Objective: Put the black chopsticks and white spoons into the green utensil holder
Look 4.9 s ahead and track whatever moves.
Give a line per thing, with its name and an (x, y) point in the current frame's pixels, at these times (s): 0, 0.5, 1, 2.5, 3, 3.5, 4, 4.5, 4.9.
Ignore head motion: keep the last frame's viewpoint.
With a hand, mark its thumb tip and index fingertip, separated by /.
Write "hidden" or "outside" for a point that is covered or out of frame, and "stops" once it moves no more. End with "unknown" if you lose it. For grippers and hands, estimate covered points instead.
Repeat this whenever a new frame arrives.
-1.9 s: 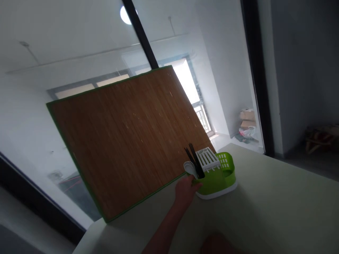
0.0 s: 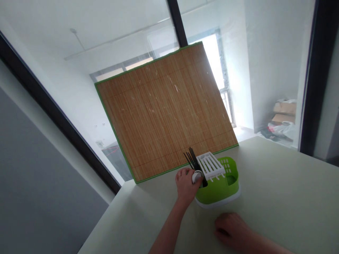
bunch of white spoons: (196, 177) (188, 175) (140, 202) outside outside stops
bunch of black chopsticks: (196, 165) (196, 165) (196, 165) (196, 165) (196, 165) (199, 167) (186, 166) (159, 173) (183, 218)
left hand: (200, 178)/(196, 175) (189, 169)/(191, 172) (146, 193)/(145, 197) (103, 247)/(100, 251) (168, 182)/(168, 180) (200, 164)/(201, 163) (181, 153)/(184, 158) (156, 158)/(160, 169) (188, 197)/(189, 212)

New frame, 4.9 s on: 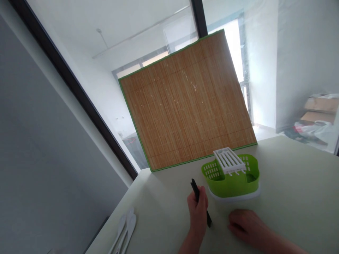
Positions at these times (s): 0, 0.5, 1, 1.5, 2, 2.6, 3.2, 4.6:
green utensil holder: (233, 179) (233, 179) (233, 179) (233, 179) (233, 179) (233, 178) (212, 172) (142, 180)
bunch of black chopsticks: (201, 202) (189, 187) (107, 221) (108, 241) (110, 234) (104, 247) stops
left hand: (203, 187)/(202, 201) (193, 187)/(192, 198) (116, 215)/(112, 226) (111, 235)/(106, 242) (113, 230)/(109, 229) (230, 190)/(225, 178) (201, 180)/(198, 177) (151, 198)/(151, 190)

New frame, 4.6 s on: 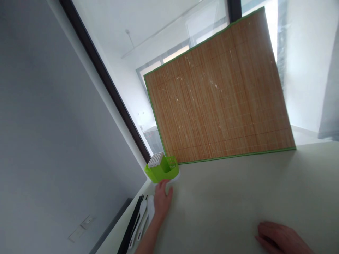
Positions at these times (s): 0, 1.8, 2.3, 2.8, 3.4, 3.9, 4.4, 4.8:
bunch of white spoons: (142, 220) (147, 219) (146, 217) (143, 218) (264, 223) (277, 230) (283, 242) (283, 240)
left hand: (171, 189)/(170, 182) (143, 231)/(146, 228) (137, 230)/(139, 229) (138, 230)/(139, 233) (250, 229)/(250, 227) outside/(271, 242) outside/(258, 236) (143, 222)/(134, 213)

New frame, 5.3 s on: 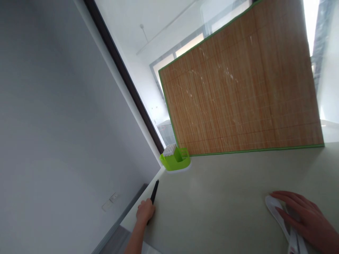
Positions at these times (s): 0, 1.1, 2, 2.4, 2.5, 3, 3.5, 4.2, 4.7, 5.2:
green utensil holder: (176, 160) (176, 160) (176, 160) (176, 160) (176, 160) (177, 160) (181, 162) (254, 166) (270, 168) (268, 168)
bunch of black chopsticks: (151, 201) (208, 201) (256, 221) (267, 227) (264, 220) stops
left hand: (150, 206)/(149, 205) (199, 213)/(203, 197) (268, 250)/(250, 218) (264, 244)/(251, 219) (241, 219)/(233, 201) (175, 154)/(167, 148) (180, 152)/(172, 148) (261, 158)/(247, 144) (267, 169)/(258, 154) (269, 223)/(262, 223)
right hand: (277, 210)/(272, 196) (279, 206)/(273, 196) (276, 209)/(267, 201) (276, 210)/(269, 202) (276, 210)/(269, 202) (279, 208)/(272, 200) (277, 207)/(269, 200) stops

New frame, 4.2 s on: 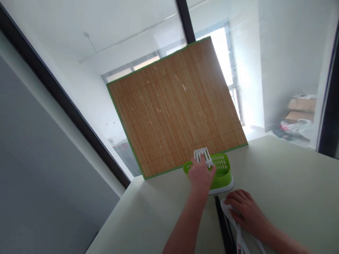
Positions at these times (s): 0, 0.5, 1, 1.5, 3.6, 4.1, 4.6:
green utensil holder: (210, 174) (220, 175) (217, 176) stops
pair of black chopsticks: hidden hidden hidden hidden hidden (214, 211) (189, 191)
left hand: (213, 166)/(202, 155) (217, 178)/(209, 164) (230, 229)/(226, 232) (228, 232)/(225, 229) (216, 217)/(220, 216) (214, 219)/(218, 214) (188, 192)/(189, 188)
right hand: (233, 209)/(225, 205) (233, 210)/(225, 206) (235, 209)/(227, 205) (235, 208)/(228, 205) (219, 228)/(221, 232) (219, 232)/(219, 234) (225, 224)/(219, 223)

